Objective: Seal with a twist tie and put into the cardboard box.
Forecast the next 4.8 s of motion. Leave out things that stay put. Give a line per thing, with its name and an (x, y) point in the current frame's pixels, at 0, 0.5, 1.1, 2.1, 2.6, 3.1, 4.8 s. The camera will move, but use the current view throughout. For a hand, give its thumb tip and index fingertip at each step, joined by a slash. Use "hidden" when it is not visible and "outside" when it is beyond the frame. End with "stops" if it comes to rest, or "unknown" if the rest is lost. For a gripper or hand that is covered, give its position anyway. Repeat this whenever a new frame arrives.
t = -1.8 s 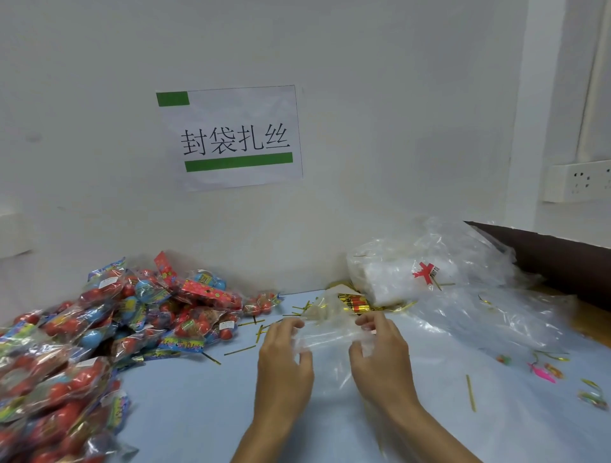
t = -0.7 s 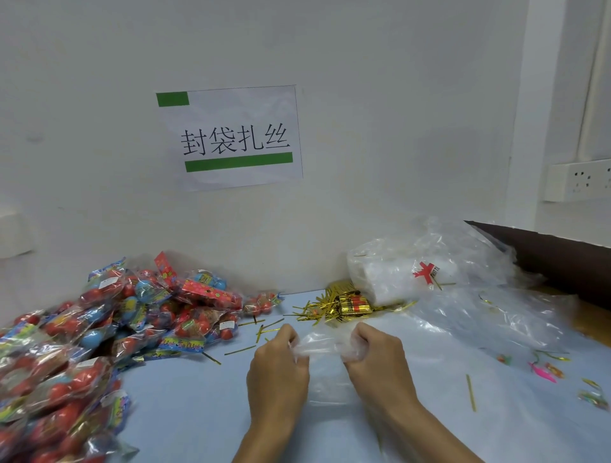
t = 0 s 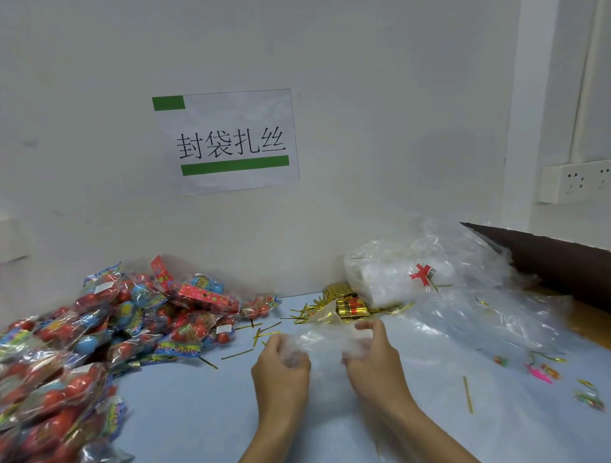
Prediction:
clear plastic bag: (323, 351) (327, 345) (322, 344) (323, 362) (294, 382) (324, 293) (318, 291)
toy egg packet with blue header: (188, 332) (188, 332) (188, 332) (188, 332) (188, 332) (188, 332) (275, 322)
left hand: (300, 354)/(298, 345) (321, 352)/(282, 309) (299, 341)/(284, 331) (272, 364)/(279, 349) (232, 372)/(235, 354) (243, 324)/(233, 315) (253, 312)/(259, 302)
right hand: (342, 356)/(351, 329) (342, 341)/(348, 338) (353, 350)/(361, 337) (372, 354)/(368, 341) (313, 389)/(312, 358) (327, 309)/(333, 311) unknown

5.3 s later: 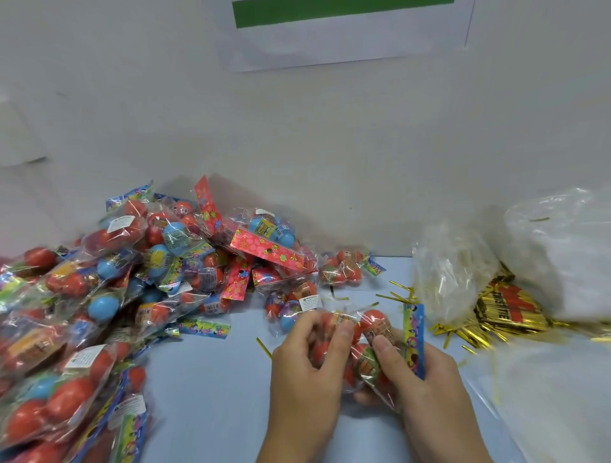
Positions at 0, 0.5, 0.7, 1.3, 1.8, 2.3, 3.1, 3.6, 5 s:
toy egg packet with blue header: (370, 348) (403, 333) (400, 335) (400, 335) (384, 408) hidden hidden hidden hidden
toy egg packet with pink floral header: (291, 304) (294, 303) (301, 318) (299, 299) (363, 341) (366, 353) (396, 341) (392, 344) hidden
left hand: (353, 322)/(350, 322) (323, 329)/(305, 290) (322, 324)/(300, 340) (310, 315)/(294, 299) (351, 365)/(347, 314) (349, 331)/(323, 287) (360, 301)/(367, 307) (358, 323)/(358, 297) unknown
right hand: (364, 347)/(357, 340) (402, 327)/(400, 327) (401, 329)/(398, 329) (402, 323)/(400, 325) (415, 330)/(365, 318) (367, 364)/(359, 315) (378, 346)/(375, 320) (364, 358)/(373, 322) unknown

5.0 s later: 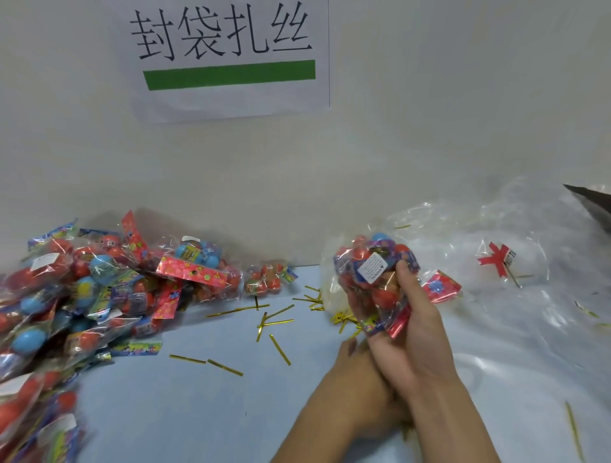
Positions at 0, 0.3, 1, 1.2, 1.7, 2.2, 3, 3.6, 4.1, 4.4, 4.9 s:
clear plastic bag: (336, 272) (336, 272) (320, 271) (276, 311) (263, 314) (221, 311) (238, 301) (264, 287) (290, 275) (278, 281) (293, 284)
toy egg packet with blue header: hidden (391, 297) (387, 311) (357, 311) (314, 336) (319, 335) (302, 344) (296, 338) (307, 336) (304, 340) (307, 337)
toy egg packet with pink floral header: hidden (409, 261) (401, 279) (369, 279) (318, 307) (324, 303) (297, 317) (306, 310) (323, 303) (311, 307) (335, 309)

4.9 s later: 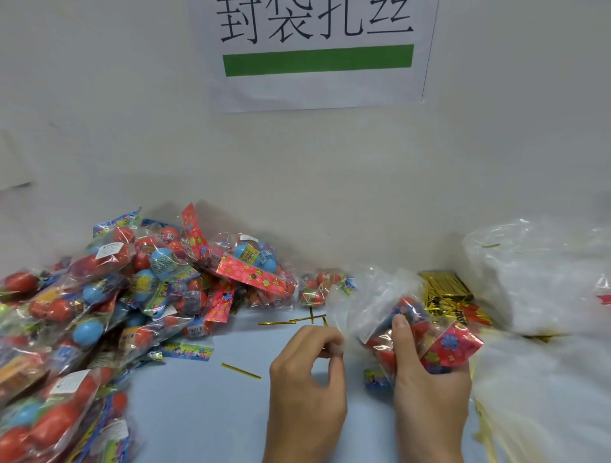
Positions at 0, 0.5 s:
clear plastic bag: (370, 304) (351, 306)
toy egg packet with pink floral header: (417, 339) (371, 333)
left hand: (336, 349)/(345, 344) (350, 318)/(351, 317)
right hand: (396, 320)/(413, 321) (330, 343)/(373, 319)

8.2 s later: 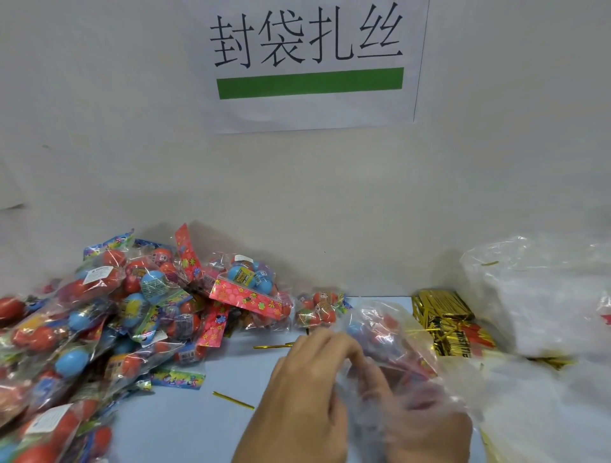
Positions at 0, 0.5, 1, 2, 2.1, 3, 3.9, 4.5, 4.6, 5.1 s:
clear plastic bag: hidden (398, 360) (409, 387) (333, 335) (332, 337) (339, 348) (347, 375) (361, 416) (365, 417) (357, 433)
toy egg packet with blue header: hidden (376, 359) (374, 416) (319, 397) (321, 398) (337, 400) (338, 425) (357, 446) (359, 451) outside
toy egg packet with pink floral header: hidden (392, 346) (391, 386) (321, 351) (323, 353) (301, 371) (317, 387) (326, 409) (328, 410) (326, 422)

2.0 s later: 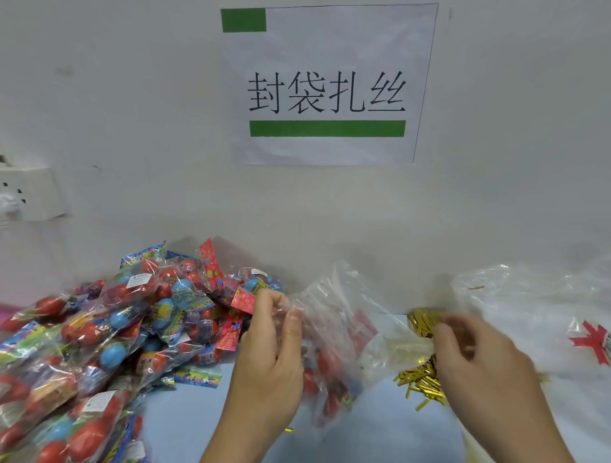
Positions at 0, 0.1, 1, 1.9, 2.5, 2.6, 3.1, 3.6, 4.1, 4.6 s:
clear plastic bag: (344, 339) (343, 340) (347, 351) (352, 374) (364, 404) (367, 405) (362, 415) (368, 414) (343, 430) (346, 424)
toy egg packet with blue header: (332, 387) (333, 388) (345, 392) (344, 414) (361, 426) (362, 430) (355, 441) (373, 445) (345, 458) (353, 440)
toy egg packet with pink floral header: (334, 351) (335, 353) (316, 368) (328, 383) (337, 398) (338, 399) (337, 406) (349, 408) (333, 422) (333, 419)
left hand: (296, 303)/(296, 313) (296, 303)/(296, 314) (292, 329)/(286, 330) (298, 330)/(298, 348) (327, 348)/(332, 365) (333, 349)/(334, 364) (338, 358)/(336, 367) (322, 351)/(319, 360) (328, 352)/(325, 361) (319, 352)/(317, 363)
right hand: (433, 326)/(422, 340) (415, 335)/(408, 372) (438, 319)/(426, 338) (451, 343)/(432, 325) (410, 360)/(393, 367) (400, 371)/(411, 368) (341, 412)/(368, 430) (393, 383)/(402, 423) (377, 400)/(347, 382) (366, 414)/(383, 458)

